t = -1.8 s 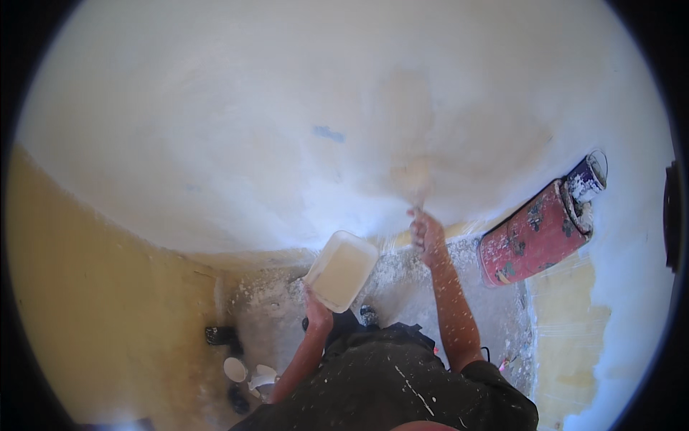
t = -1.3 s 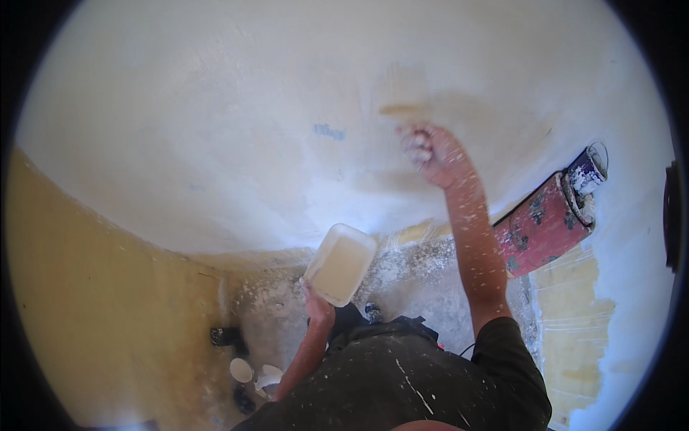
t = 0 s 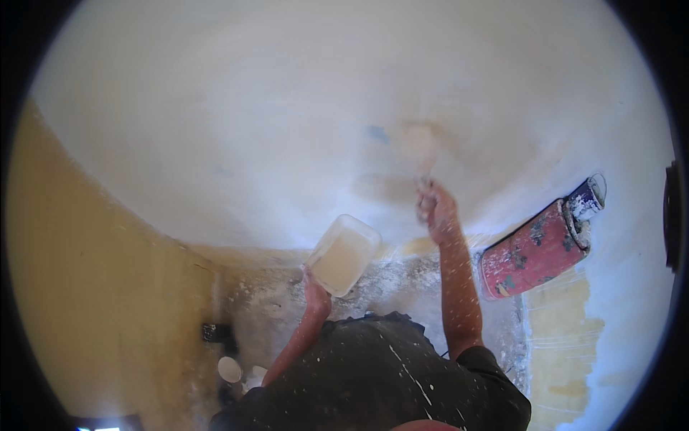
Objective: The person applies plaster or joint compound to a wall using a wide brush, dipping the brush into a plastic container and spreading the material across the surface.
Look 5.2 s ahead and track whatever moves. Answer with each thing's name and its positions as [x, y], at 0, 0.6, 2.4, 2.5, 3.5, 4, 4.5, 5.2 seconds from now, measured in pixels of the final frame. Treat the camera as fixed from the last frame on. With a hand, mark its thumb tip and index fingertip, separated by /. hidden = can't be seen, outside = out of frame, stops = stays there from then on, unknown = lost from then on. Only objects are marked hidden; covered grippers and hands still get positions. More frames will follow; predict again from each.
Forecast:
rectangular plastic tub: [343, 255] [287, 270] [275, 288] [275, 288] [273, 279] [262, 281] [269, 281] [266, 285]
wide paint brush: [420, 151] [355, 91] [326, 169] [326, 190] [323, 237] [273, 123] [299, 181] [255, 102]
left hand: [303, 267]/[317, 259] [252, 281]/[266, 276] [242, 288]/[257, 283] [242, 290]/[257, 284] [239, 282]/[253, 277] [230, 289]/[245, 284] stops
right hand: [429, 184]/[419, 181] [378, 124]/[368, 119] [334, 202]/[330, 197] [332, 215]/[329, 211] [334, 242]/[329, 243] [283, 150]/[281, 148] [296, 208]/[296, 207] [265, 125]/[262, 129]

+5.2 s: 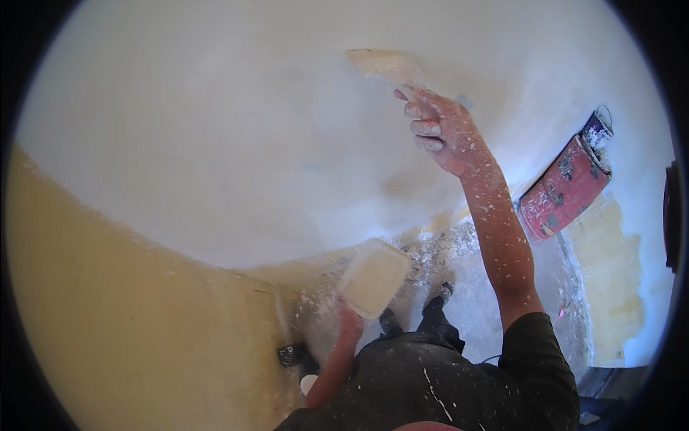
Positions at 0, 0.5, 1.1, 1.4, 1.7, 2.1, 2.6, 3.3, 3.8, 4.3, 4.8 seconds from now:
rectangular plastic tub: [375, 278] [371, 282] [369, 290] [369, 292] [374, 285] [374, 280] [385, 257] [401, 251] [388, 249] [373, 249] [361, 270]
wide paint brush: [395, 73] [418, 79] [412, 202] [409, 218] [403, 229] [405, 130] [404, 256] [404, 262] [405, 242] [388, 191] [379, 143]
left hand: [337, 293]/[349, 282] [340, 300]/[342, 292] [338, 308]/[345, 300] [350, 311]/[346, 306] [352, 304]/[349, 298] [348, 300]/[346, 291] [346, 274]/[353, 265] [369, 265]/[378, 258] [356, 269]/[361, 259] [339, 270]/[344, 263] [332, 288]/[341, 276]
right hand: [420, 95]/[401, 101] [434, 113]/[421, 117] [415, 213]/[411, 217] [413, 231]/[412, 237] [406, 238]/[407, 240] [423, 166]/[416, 162] [430, 261]/[431, 254] [419, 268]/[427, 258] [421, 259]/[428, 243] [404, 218]/[404, 216] [383, 176]/[379, 176]

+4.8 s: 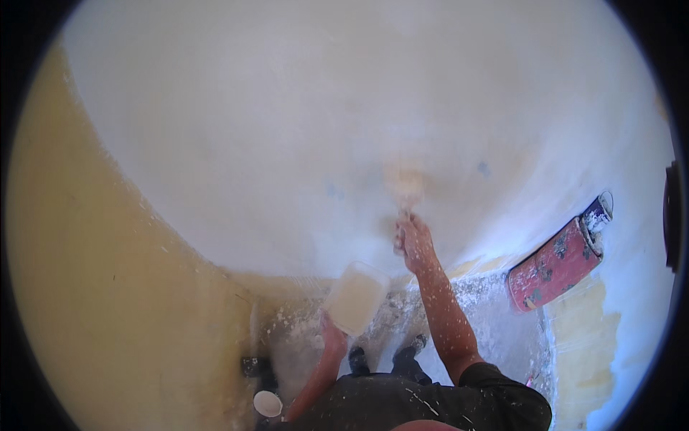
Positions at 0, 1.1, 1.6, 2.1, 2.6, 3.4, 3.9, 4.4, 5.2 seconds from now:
rectangular plastic tub: [355, 300] [350, 301] [338, 298] [338, 300] [334, 292] [308, 276] [294, 282] [299, 290] [303, 297]
wide paint brush: [407, 189] [391, 222] [397, 160] [404, 184] [406, 180] [360, 247] [336, 68] [341, 252] [339, 209]
left hand: [324, 310]/[334, 301] [316, 314]/[326, 307] [306, 312]/[317, 302] [307, 314]/[317, 304] [301, 313]/[310, 302] [271, 288]/[285, 281] [258, 285]/[274, 279] [263, 294]/[278, 289] [267, 304]/[281, 299]
right hand: [403, 217]/[399, 218] [394, 246]/[391, 241] [412, 182]/[407, 178] [410, 222]/[403, 214] [413, 198]/[407, 198] [366, 257]/[359, 257] [349, 111]/[338, 100] [349, 259]/[345, 261] [341, 240]/[335, 234]

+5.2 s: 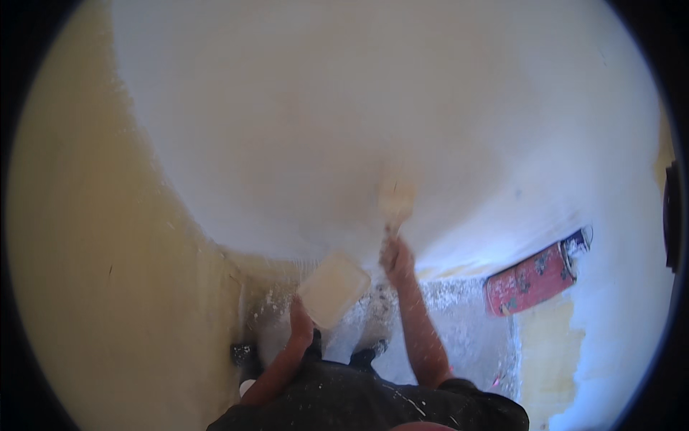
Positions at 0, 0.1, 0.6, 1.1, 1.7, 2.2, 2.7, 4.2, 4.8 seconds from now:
rectangular plastic tub: [333, 290] [330, 291] [335, 292] [335, 291] [340, 282] [335, 286] [341, 288] [371, 285] [356, 275]
wide paint brush: [396, 206] [378, 237] [479, 128] [376, 269] [458, 133] [376, 253] [472, 142] [373, 293] [382, 273]
left hand: [294, 297]/[306, 291] [292, 296]/[305, 290] [296, 296]/[310, 290] [291, 295]/[305, 291] [300, 285]/[317, 278] [293, 291]/[307, 286] [302, 291]/[316, 286] [338, 283]/[340, 279] [314, 273]/[328, 270]
right hand: [395, 237]/[386, 230] [382, 255]/[375, 252] [469, 178]/[454, 159] [384, 267]/[377, 266] [457, 180]/[442, 166] [378, 267]/[373, 264] [465, 188]/[451, 173] [387, 306]/[393, 299] [397, 297]/[407, 283]

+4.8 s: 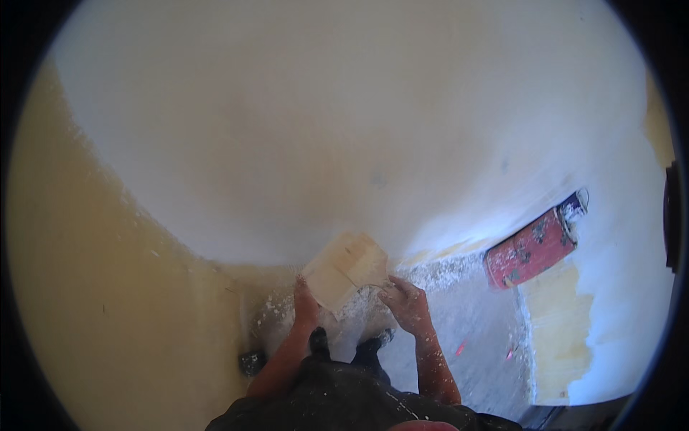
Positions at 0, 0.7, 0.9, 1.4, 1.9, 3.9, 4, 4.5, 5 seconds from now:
rectangular plastic tub: [342, 274] [328, 284] [323, 282] [327, 279] [325, 282] [295, 292] [288, 288] [290, 295] [287, 297]
wide paint brush: [365, 269] [378, 224] [400, 161] [413, 155] [374, 238] [363, 225] [382, 195] [402, 186] [385, 242]
left hand: [298, 277]/[314, 272] [289, 290]/[303, 282] [285, 290]/[298, 283] [287, 287]/[301, 280] [281, 288]/[297, 281] [259, 310]/[270, 293] [255, 308]/[267, 291] [257, 314]/[268, 298] [254, 316]/[266, 300]
right hand: [383, 293]/[393, 277] [386, 235]/[381, 242] [424, 185]/[418, 182] [420, 195]/[415, 185] [375, 247]/[374, 252] [355, 231]/[356, 233] [372, 214]/[372, 214] [402, 215]/[395, 211] [386, 254]/[383, 256]

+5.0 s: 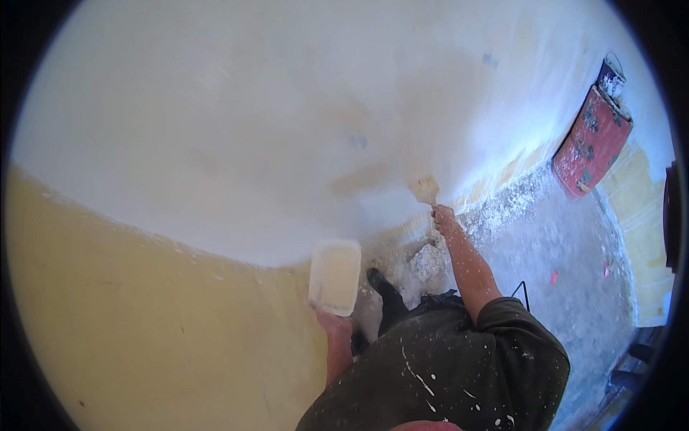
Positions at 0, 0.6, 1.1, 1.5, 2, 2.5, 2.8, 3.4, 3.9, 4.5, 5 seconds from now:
rectangular plastic tub: [335, 277] [340, 278] [341, 270] [341, 279] [346, 274] [346, 276] [344, 276] [343, 280] [342, 284] [332, 280] [305, 273]
wide paint brush: [426, 191] [415, 108] [390, 75] [442, 196] [417, 104] [420, 161] [411, 187] [361, 105] [366, 174] [353, 149] [286, 154]
left hand: [307, 302]/[318, 285] [315, 302]/[325, 289] [314, 295]/[325, 278] [315, 302]/[326, 289] [316, 295]/[328, 279] [319, 301]/[331, 287] [318, 303]/[327, 289] [318, 308]/[327, 293] [320, 311]/[326, 297] [304, 306]/[316, 293] [278, 296]/[291, 282]
right hand: [432, 203]/[430, 206] [432, 138]/[428, 129] [413, 112]/[403, 104] [446, 205]/[443, 209] [430, 125]/[425, 121] [432, 184]/[426, 186] [413, 196]/[414, 200] [380, 141]/[376, 134] [375, 182]/[372, 185] [368, 175]/[358, 180] [303, 169]/[300, 169]

